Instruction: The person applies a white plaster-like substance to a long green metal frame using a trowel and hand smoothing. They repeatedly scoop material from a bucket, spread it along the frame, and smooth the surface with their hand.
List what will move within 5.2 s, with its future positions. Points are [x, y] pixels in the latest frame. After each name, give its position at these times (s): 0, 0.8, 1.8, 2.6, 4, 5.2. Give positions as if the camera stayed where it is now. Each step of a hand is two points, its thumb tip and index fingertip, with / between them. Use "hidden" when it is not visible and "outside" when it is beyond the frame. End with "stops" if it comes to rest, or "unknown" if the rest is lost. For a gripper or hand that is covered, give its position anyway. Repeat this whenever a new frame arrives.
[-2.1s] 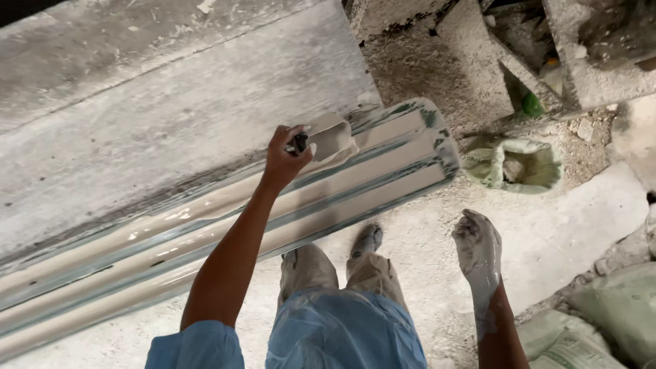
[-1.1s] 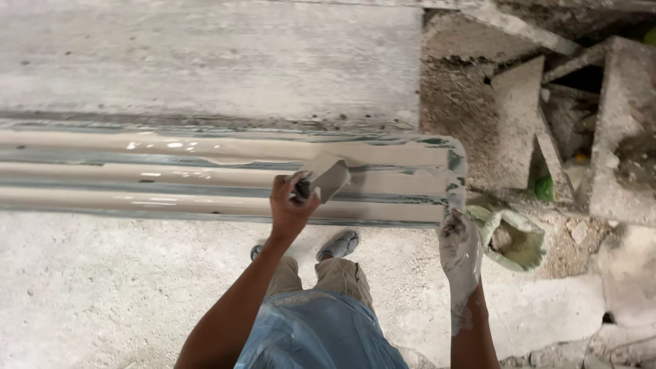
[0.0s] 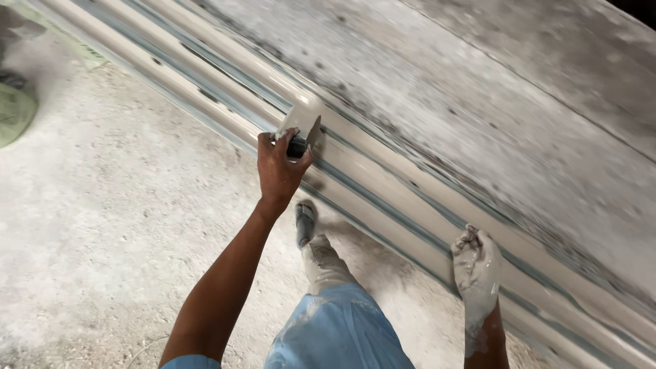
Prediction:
gray scoop with black handle: [301, 125] [77, 15] outside outside outside [298, 108]
left hand: [307, 151]/[292, 127] [106, 56]/[82, 22] [157, 10]/outside outside outside [289, 103]/[298, 79]
right hand: [481, 230]/[471, 227] [353, 151]/[344, 152] [331, 179]/[325, 176] [281, 157]/[274, 152] [251, 190]/[247, 185] [349, 313]/[348, 304]

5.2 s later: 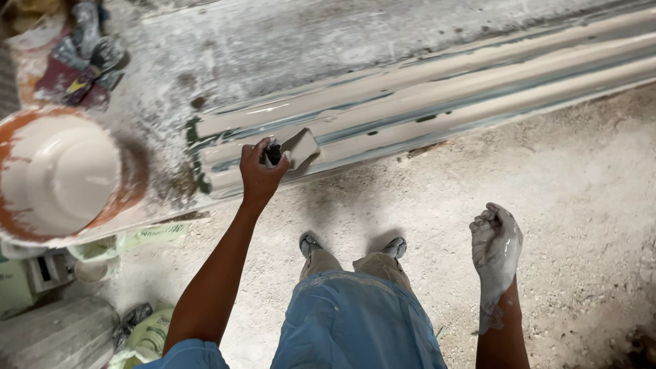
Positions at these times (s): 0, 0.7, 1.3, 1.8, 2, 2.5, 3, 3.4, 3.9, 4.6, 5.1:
gray scoop with black handle: [294, 152] [378, 77] [424, 31] outside outside outside [480, 42] [396, 94] [352, 141] [223, 229] [136, 293]
left hand: [286, 157]/[271, 138] [372, 75]/[364, 54] [419, 40]/[411, 13] [505, 21]/outside [524, 16]/outside [625, 2]/outside [486, 49]/[462, 39] [421, 92]/[396, 86] [363, 152]/[343, 146] [241, 232]/[223, 230] [160, 291]/[137, 297]
right hand: [501, 209]/[491, 205] [621, 199]/[611, 193] [650, 101]/[641, 99] outside outside outside outside [491, 80]/[474, 39] [379, 156]/[357, 125] [275, 232]/[249, 211] [201, 277]/[178, 254]

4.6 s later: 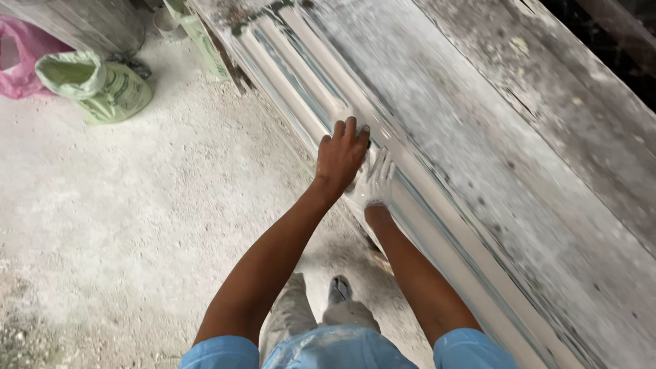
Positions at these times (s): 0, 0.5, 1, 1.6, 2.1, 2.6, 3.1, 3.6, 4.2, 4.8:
gray scoop with black handle: [357, 127] [261, 35] [262, 33] [295, 70] [277, 32] [288, 33] stops
left hand: [356, 151]/[360, 129] [260, 50]/[250, 22] [249, 30]/outside [272, 54]/[269, 28] [249, 20]/[246, 23] [200, 69]/[182, 44] [215, 185]/[188, 154] [339, 343]/[306, 309] outside outside
right hand: [342, 183]/[368, 149] [270, 95]/[297, 65] [338, 49]/[324, 61] [321, 83]/[334, 79] [270, 87]/[278, 69] [275, 82]/[282, 61] [337, 176]/[338, 145] [467, 297]/[465, 256] outside/[576, 346] outside

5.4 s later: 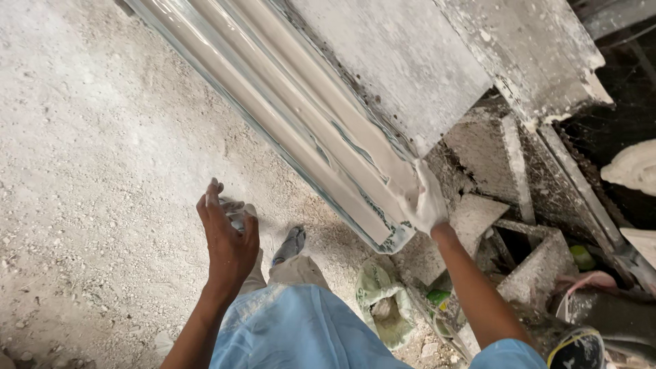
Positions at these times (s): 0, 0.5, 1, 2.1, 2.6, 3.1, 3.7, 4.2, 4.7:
left hand: [248, 211]/[214, 181] [210, 210]/[170, 188] [106, 214]/[50, 198] outside outside outside outside [55, 155]/outside [163, 205]/[118, 185]
right hand: [403, 193]/[421, 158] [345, 152]/[363, 113] [258, 76]/[268, 26] outside outside outside outside [184, 107]/[169, 67] [299, 154]/[291, 130]

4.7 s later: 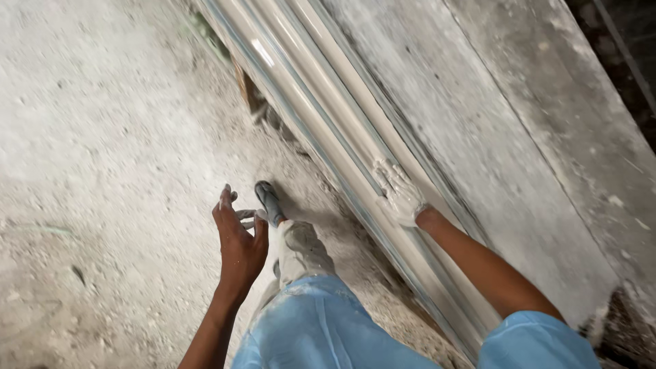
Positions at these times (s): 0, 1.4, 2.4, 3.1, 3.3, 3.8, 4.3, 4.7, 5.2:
long green ribbed metal mold frame: [354, 149] [354, 149] [354, 149] [354, 149] [354, 149] [354, 149] [354, 149] [354, 149] [370, 156]
left hand: [261, 217]/[230, 189] [366, 266]/[344, 233] [274, 222]/[242, 194] [173, 117]/[135, 93] [144, 77]/[113, 48] [84, 7]/outside [137, 25]/[136, 3] [241, 78]/[250, 82] [293, 118]/[286, 125]
right hand: [381, 194]/[379, 170] [456, 298]/[487, 266] [347, 159]/[378, 125] [254, 43]/[283, 7] [222, 1]/outside outside outside [338, 180]/[327, 181] [358, 205]/[353, 203]

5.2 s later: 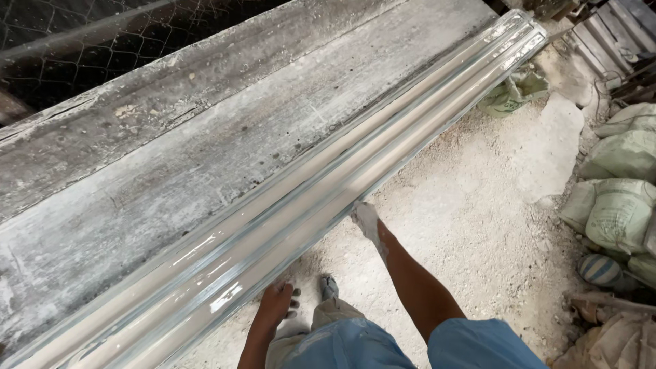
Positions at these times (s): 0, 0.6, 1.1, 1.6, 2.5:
long green ribbed metal mold frame: [302, 195] [320, 180] [310, 180] [311, 184] [171, 280]
left hand: [290, 285]/[296, 289] [282, 210]/[276, 205] [253, 172]/[245, 182] [256, 178]/[249, 184] outside
right hand: [354, 202]/[353, 207] [349, 201]/[346, 207] [343, 204]/[342, 212] [349, 198]/[351, 209] [277, 335]/[276, 336]

